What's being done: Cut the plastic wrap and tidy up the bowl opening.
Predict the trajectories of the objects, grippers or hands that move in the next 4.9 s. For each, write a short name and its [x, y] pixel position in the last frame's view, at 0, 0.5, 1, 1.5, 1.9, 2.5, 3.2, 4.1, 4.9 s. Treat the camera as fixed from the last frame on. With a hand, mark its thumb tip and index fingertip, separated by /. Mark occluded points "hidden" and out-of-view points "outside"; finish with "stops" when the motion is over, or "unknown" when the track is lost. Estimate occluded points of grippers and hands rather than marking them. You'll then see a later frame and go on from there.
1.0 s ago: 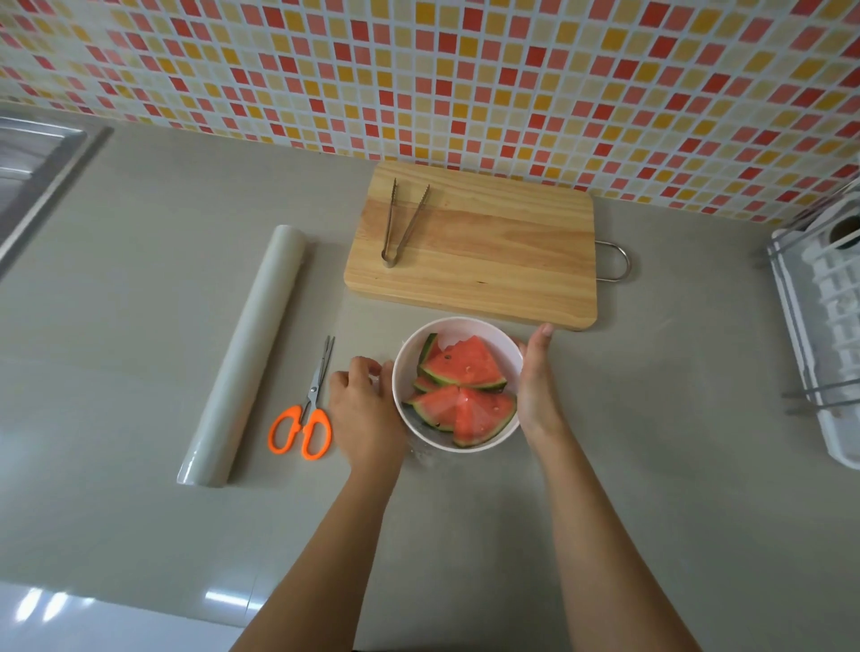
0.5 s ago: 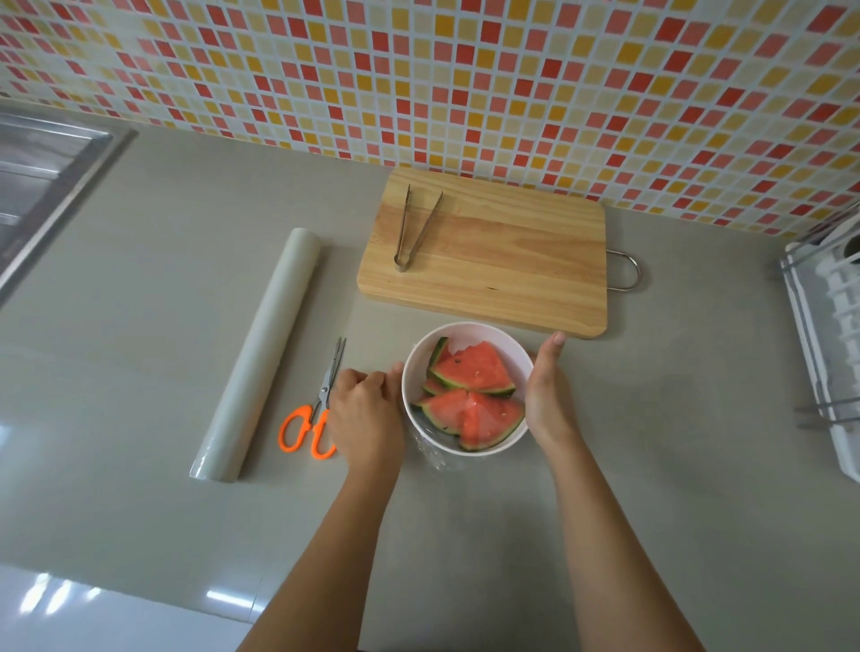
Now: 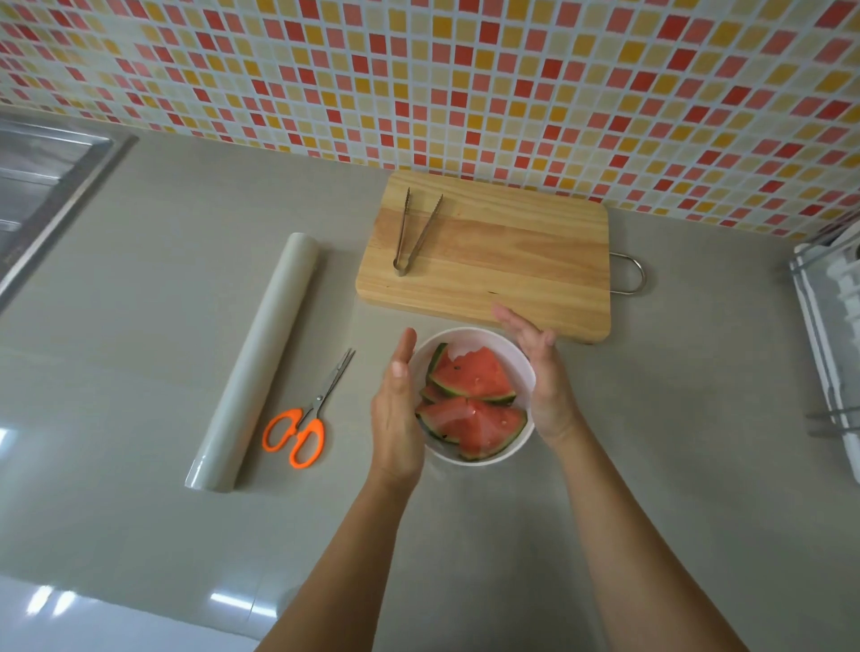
left hand: [395, 358]/[409, 330] [393, 349]/[440, 348] [423, 323]/[465, 327] [397, 411]/[390, 378] [390, 399]/[397, 363] [365, 361]/[391, 344] [412, 310]/[475, 337] [399, 312]/[403, 324] [373, 349]/[399, 337]
right hand: [548, 324]/[491, 306] [533, 314]/[501, 331] [498, 316]/[452, 327] [563, 351]/[496, 340] [550, 345]/[502, 324] [599, 354]/[543, 323] [552, 331]/[501, 325] [549, 328]/[492, 330] [609, 402]/[584, 367]

